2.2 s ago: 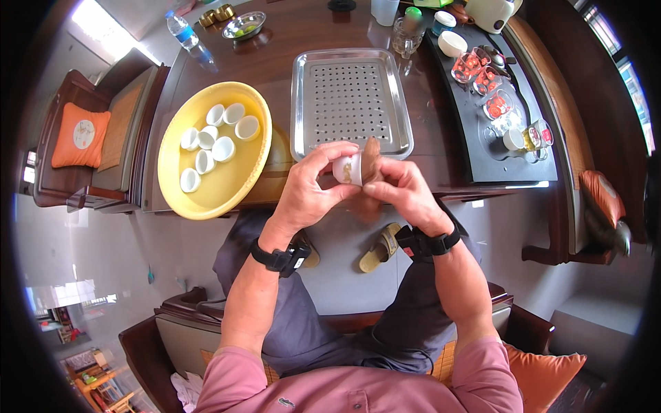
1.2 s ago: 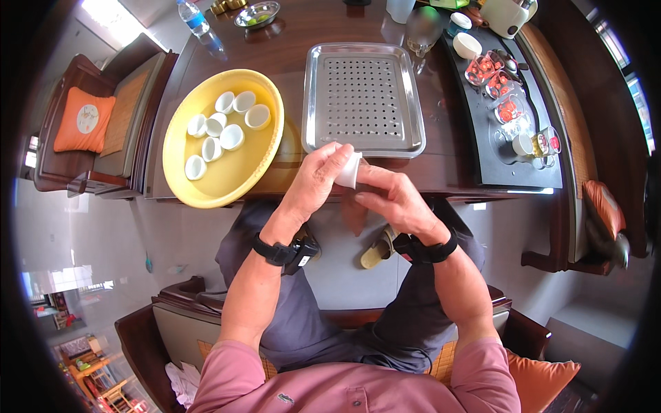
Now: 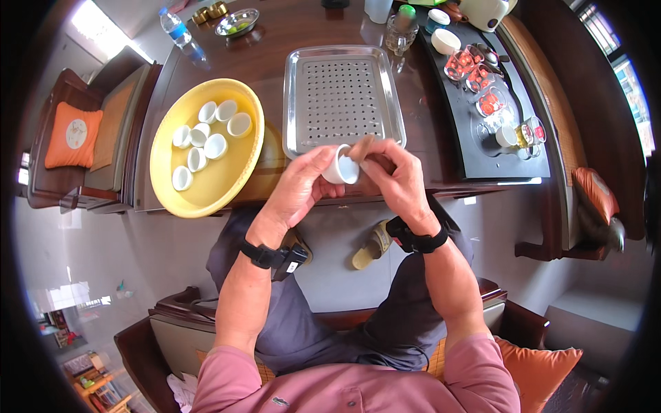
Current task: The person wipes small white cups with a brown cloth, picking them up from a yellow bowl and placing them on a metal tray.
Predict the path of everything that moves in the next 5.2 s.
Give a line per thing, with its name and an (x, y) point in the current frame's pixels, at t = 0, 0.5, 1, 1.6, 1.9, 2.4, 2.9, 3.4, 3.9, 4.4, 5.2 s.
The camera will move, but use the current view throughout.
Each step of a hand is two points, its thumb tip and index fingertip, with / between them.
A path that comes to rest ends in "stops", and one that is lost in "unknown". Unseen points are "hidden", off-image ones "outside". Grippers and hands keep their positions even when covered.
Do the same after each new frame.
small white cup: (342, 165) (334, 159) (336, 163) (346, 160) (330, 167) (329, 155) (340, 155) (348, 149) (345, 105) (343, 83) (320, 68)
brown cloth: (370, 155) (353, 188) (347, 177) (355, 173) (346, 157) (381, 157) (384, 178) (360, 183) (362, 138) (351, 111) (313, 113)
left hand: (327, 150)/(345, 152) (344, 177)/(341, 143) (327, 153)/(346, 156) (347, 174)/(349, 149) (315, 145)/(341, 151) (318, 143)/(332, 139) (333, 151)/(332, 140) (328, 145)/(333, 140) (307, 141)/(313, 134) (312, 138)/(321, 136) (309, 137)/(313, 132)
right hand: (368, 165)/(366, 157) (355, 182)/(338, 165) (345, 185)/(349, 180) (369, 160)/(359, 174) (352, 181)/(348, 165) (396, 140)/(383, 157) (376, 158)/(382, 170) (354, 170)/(355, 162) (343, 113)/(345, 114) (334, 85)/(339, 85) (295, 80)/(305, 75)

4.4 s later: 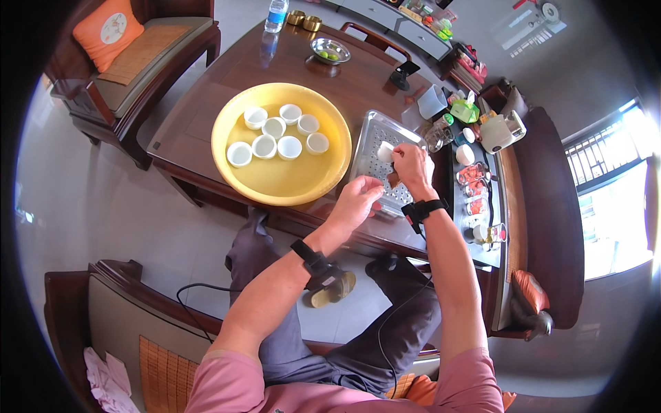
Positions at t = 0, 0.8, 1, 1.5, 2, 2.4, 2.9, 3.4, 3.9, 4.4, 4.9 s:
small white cup: (386, 152) (390, 136) stops
small white cup: (240, 154) (240, 154) (240, 154) (249, 162) (258, 169) (273, 172) (283, 171) (292, 170) (284, 163) (277, 156) (285, 122)
brown cloth: (395, 178) (387, 169) (386, 233) (340, 302) (342, 300) (344, 298) (339, 299) (341, 298) (339, 298) (335, 300) (332, 302)
left hand: (382, 187)/(382, 187) (384, 186)/(383, 183) (374, 180)/(367, 175) (246, 146)/(246, 147) (255, 159)/(246, 160) (269, 152)/(266, 154) (267, 152)/(263, 155) (282, 168)/(280, 164) (280, 158)/(278, 157) (271, 160)/(266, 158) (264, 113)/(270, 116)
right hand: (394, 154)/(394, 155) (391, 141)/(394, 140) (390, 202)/(389, 203) (338, 285)/(335, 281) (341, 285)/(337, 281) (345, 281)/(343, 277) (337, 280)/(335, 281) (337, 280)/(336, 280) (336, 283)/(335, 283) (331, 284)/(328, 280) (331, 288)/(328, 286)

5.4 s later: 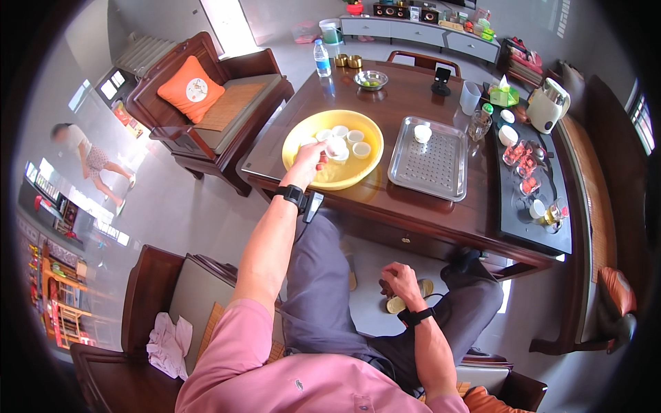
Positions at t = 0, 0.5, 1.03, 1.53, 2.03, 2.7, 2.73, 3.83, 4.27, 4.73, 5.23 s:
small white cup: (336, 147) (334, 153) (340, 140) (432, 198) (428, 181) (431, 194) (429, 192) (435, 209) (426, 188) (428, 190) (431, 189)
brown cloth: (386, 287) (386, 286) (426, 203) (428, 188) (446, 185) hidden hidden (430, 194) (436, 193) (438, 199) (426, 194)
left hand: (326, 141)/(330, 146) (326, 149)/(325, 153) (334, 137)/(335, 142) (428, 208)/(429, 202) (425, 196)/(424, 193) (428, 206)/(429, 200) (428, 205)/(428, 199) (432, 215)/(432, 210) (427, 197)/(422, 191) (425, 202)/(427, 194) (421, 208)/(431, 196)
right hand: (386, 272)/(384, 272) (384, 273)/(383, 273) (430, 203)/(426, 197) (444, 192)/(427, 186) (439, 204)/(446, 186) (446, 201)/(432, 191) (445, 201)/(431, 191) (444, 196)/(429, 191) (437, 199)/(432, 188) (436, 200)/(430, 196) (428, 204)/(430, 192)

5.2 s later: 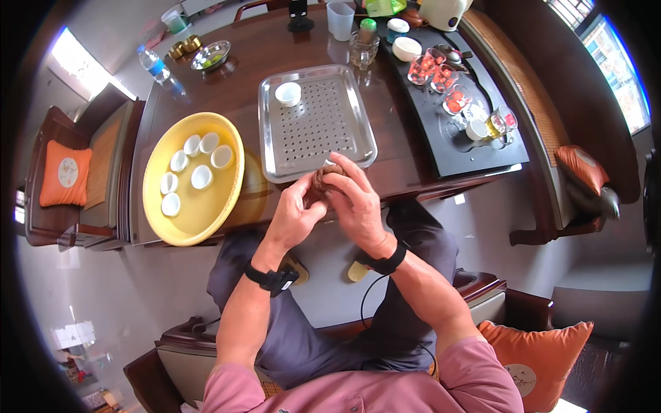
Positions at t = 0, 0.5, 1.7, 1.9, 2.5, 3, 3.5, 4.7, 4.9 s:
small white cup: (328, 168) (323, 170) (331, 178) (330, 184) (321, 176) (324, 177) (329, 173) (325, 180) (323, 176)
brown cloth: (323, 181) (334, 192) (343, 158) (340, 165) (344, 162) (341, 187) (348, 187) (342, 196) (338, 191)
left hand: (325, 200)/(332, 177) (323, 191)/(325, 179) (329, 195)/(333, 177) (331, 201)/(335, 182) (312, 184)/(323, 166) (311, 170)/(323, 168) (331, 185)/(326, 159) (316, 173)/(329, 169) (313, 170)/(324, 164)
right hand: (332, 191)/(328, 177) (346, 175)/(326, 168) (348, 170)/(344, 156) (338, 180)/(335, 160) (351, 172)/(350, 152) (338, 187)/(338, 171) (344, 178)/(342, 170) (338, 186)/(338, 177) (334, 190)/(332, 180)

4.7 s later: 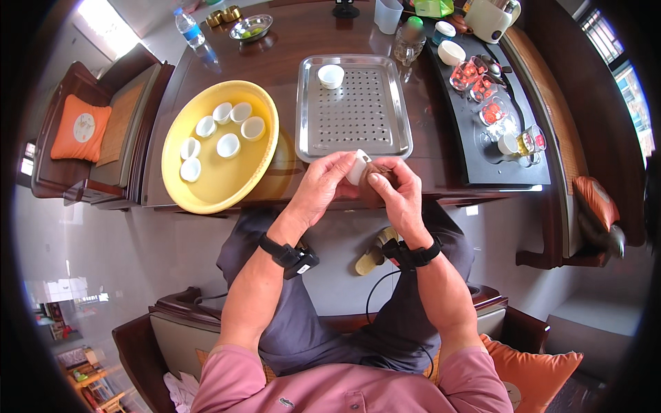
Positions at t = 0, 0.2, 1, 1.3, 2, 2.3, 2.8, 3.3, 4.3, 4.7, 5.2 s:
small white cup: (357, 167) (356, 163) (366, 169) (366, 173) (343, 151) (346, 168) (354, 160) (359, 158) (365, 163) (362, 181) (356, 159)
brown cloth: (373, 186) (369, 180) (396, 167) (386, 183) (387, 157) (364, 175) (358, 196) (361, 182) (365, 190) (382, 195) (372, 172)
left hand: (350, 159)/(361, 157) (348, 155)/(358, 152) (355, 163)/(365, 152) (367, 189)/(363, 154) (328, 142)/(345, 142) (335, 149)/(356, 162) (352, 160)/(357, 151) (354, 165)/(356, 146) (355, 182)/(369, 153) (358, 185)/(365, 166) (355, 177)/(356, 172)
right hand: (371, 175)/(371, 166) (365, 178)/(365, 168) (398, 157)/(396, 147) (378, 164)/(374, 165) (397, 156)/(393, 143) (354, 191)/(355, 168) (374, 183)/(366, 158) (367, 181)/(368, 160) (375, 177)/(372, 162) (383, 177)/(371, 167) (386, 172)/(384, 146)

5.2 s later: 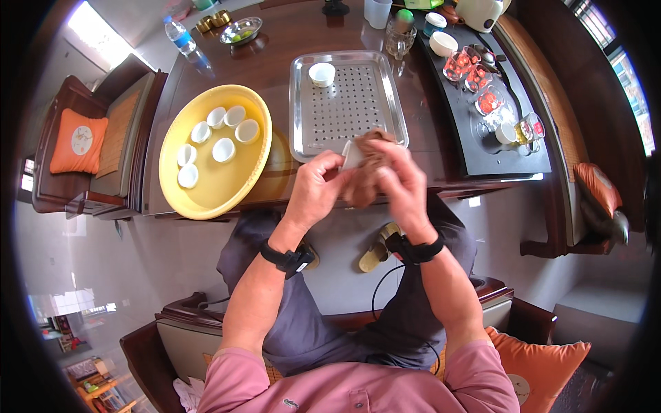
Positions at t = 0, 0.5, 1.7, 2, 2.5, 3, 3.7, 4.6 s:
small white cup: (351, 156) (358, 159) (372, 176) (368, 166) (347, 157) (356, 161) (353, 160) (358, 164)
brown cloth: (368, 168) (383, 160) (379, 156) (380, 155) (365, 163) (367, 166) (381, 163) (382, 160)
left hand: (351, 174)/(351, 169) (361, 181)/(366, 167) (358, 197)/(371, 187) (367, 188)/(367, 179) (339, 163)/(347, 155) (355, 177)/(359, 169) (351, 165)/(355, 146) (365, 181)/(359, 148)
right hand: (382, 167)/(379, 141) (386, 154)/(365, 151) (389, 154)/(374, 150) (384, 153)/(369, 142) (366, 170)/(363, 139) (366, 169)/(360, 142) (370, 169)/(371, 153) (373, 162)/(373, 157)

